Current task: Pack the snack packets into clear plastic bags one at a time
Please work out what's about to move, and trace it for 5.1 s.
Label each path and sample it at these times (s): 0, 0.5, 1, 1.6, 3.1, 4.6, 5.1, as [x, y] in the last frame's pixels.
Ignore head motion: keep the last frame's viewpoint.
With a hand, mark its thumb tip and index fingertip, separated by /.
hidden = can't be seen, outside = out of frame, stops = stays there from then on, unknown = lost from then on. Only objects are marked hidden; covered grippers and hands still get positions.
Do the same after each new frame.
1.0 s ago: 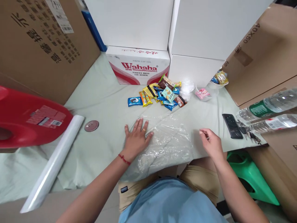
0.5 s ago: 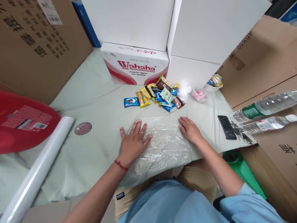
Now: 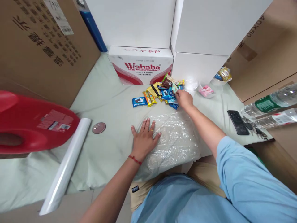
mint green snack packet: [174, 89] [181, 129] [169, 139] [178, 139] [195, 118] [173, 139] [173, 139]
narrow yellow snack bar: [181, 82] [181, 82] [181, 82] [181, 82] [181, 82] [190, 81] [169, 135]
right hand: [177, 95]/[177, 93] [189, 126]/[189, 130] [176, 146]/[167, 134] [182, 135]/[178, 129] [197, 125]/[191, 115] [193, 85]/[194, 83] [178, 134]/[173, 133]

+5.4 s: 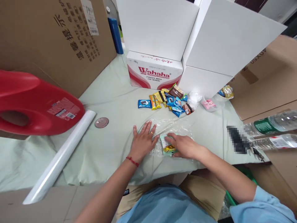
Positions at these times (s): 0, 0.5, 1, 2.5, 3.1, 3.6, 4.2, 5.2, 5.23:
clear plastic wrap sheet: [169, 138] [169, 138] [169, 138] [168, 137] [161, 140] [160, 140] [161, 137] stops
mint green snack packet: [166, 142] [166, 141] [179, 137] [165, 139] [165, 138] [164, 137] stops
narrow yellow snack bar: [169, 149] [168, 146] [178, 143] [171, 144] [168, 143] [167, 142] stops
left hand: [158, 135]/[157, 125] [158, 135]/[157, 125] [159, 136]/[155, 124] [152, 145]/[150, 135] [147, 140]/[147, 145] [142, 138]/[143, 128] [133, 125]/[133, 123] [151, 138]/[148, 140] [150, 136]/[148, 138]
right hand: [175, 155]/[165, 138] [174, 151]/[166, 137] [182, 147]/[176, 135] [174, 137]/[172, 139] [171, 134]/[170, 136] [170, 134]/[169, 135] [169, 135]/[164, 130] stops

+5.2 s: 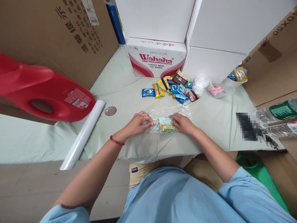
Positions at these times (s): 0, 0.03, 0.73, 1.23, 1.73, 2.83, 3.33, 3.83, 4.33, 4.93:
clear plastic wrap sheet: [162, 121] [162, 121] [164, 118] [168, 118] [166, 118] [165, 121] [165, 123] [172, 122] [169, 123] [158, 120]
mint green snack packet: [167, 124] [167, 124] [167, 122] [168, 121] [166, 121] [165, 120] [164, 121] [167, 120] [167, 121] [158, 119]
narrow yellow snack bar: [168, 128] [168, 128] [169, 126] [174, 127] [173, 127] [158, 125] [160, 124] [166, 125] [172, 126] [157, 124]
left hand: [154, 123]/[152, 125] [153, 122]/[151, 124] [155, 132]/[160, 127] [169, 129]/[171, 123] [169, 130]/[172, 123] [160, 128]/[162, 126] [152, 116]/[140, 113] [162, 127]/[166, 123] [170, 135]/[171, 124] [166, 138]/[172, 129]
right hand: [172, 122]/[169, 118] [172, 122]/[169, 118] [171, 118]/[170, 119] [177, 114]/[177, 114] [174, 108]/[171, 103] [168, 130]/[160, 126] [166, 131]/[158, 129] [167, 130]/[162, 133] [184, 125]/[184, 123] [160, 116]/[162, 116]

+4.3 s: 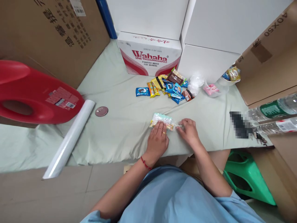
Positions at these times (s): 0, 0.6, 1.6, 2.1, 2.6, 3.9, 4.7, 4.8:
clear plastic wrap sheet: [165, 123] [155, 120] [163, 131] hidden hidden [207, 87] stops
mint green snack packet: [162, 121] [154, 119] [163, 131] hidden hidden [207, 87] stops
narrow yellow snack bar: [167, 126] [152, 124] hidden hidden hidden hidden hidden hidden
clear plastic wrap sheet: hidden hidden hidden hidden hidden [176, 102] [152, 103] [153, 101]
crumpled clear plastic piece: hidden hidden hidden hidden hidden hidden [164, 97] [186, 81]
left hand: [165, 135]/[167, 124] [162, 138]/[167, 129] [164, 131]/[161, 127] [142, 136]/[140, 131] [138, 140]/[139, 135] [158, 101]/[166, 103] [149, 102]/[150, 101] [147, 100]/[148, 101]
right hand: [179, 125]/[180, 123] [155, 116]/[157, 116] [170, 123]/[165, 125] unknown

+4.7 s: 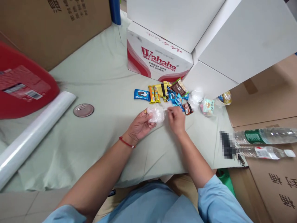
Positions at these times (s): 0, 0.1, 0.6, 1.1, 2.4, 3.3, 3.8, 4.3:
clear plastic wrap sheet: [156, 115] [158, 113] [165, 117] [173, 120] [170, 125] [171, 128] [169, 127] [166, 126]
crumpled clear plastic piece: [167, 108] [193, 98] stops
left hand: [154, 114]/[153, 111] [151, 111]/[151, 111] [164, 121]/[160, 118] [159, 118]/[157, 115] [163, 125]/[160, 123] [160, 122]/[154, 116] [166, 124]/[159, 125] [149, 114]/[147, 113]
right hand: [170, 111]/[167, 110] [188, 102]/[186, 99] [180, 108]/[176, 110] [184, 123]/[185, 123] [183, 123]/[179, 127] [180, 140]/[180, 137] [177, 127]/[176, 128] [182, 142]/[182, 142]

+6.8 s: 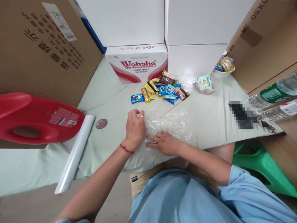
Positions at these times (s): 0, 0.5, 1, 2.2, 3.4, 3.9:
clear plastic wrap sheet: [169, 128] [169, 129] [163, 135] [168, 135] stops
brown snack packet with green edge: [168, 79] [168, 79] [168, 79] [166, 75] [162, 77] [162, 77]
blue cookie packet: hidden hidden hidden [165, 88] [167, 121] [166, 127]
left hand: [145, 120]/[145, 115] [153, 120]/[151, 114] [157, 126]/[155, 115] [155, 120]/[155, 111] stops
right hand: [157, 146]/[147, 146] [162, 152]/[151, 147] [172, 128]/[168, 118] [170, 79]/[171, 74] [164, 116]/[164, 115] [170, 129]/[162, 124]

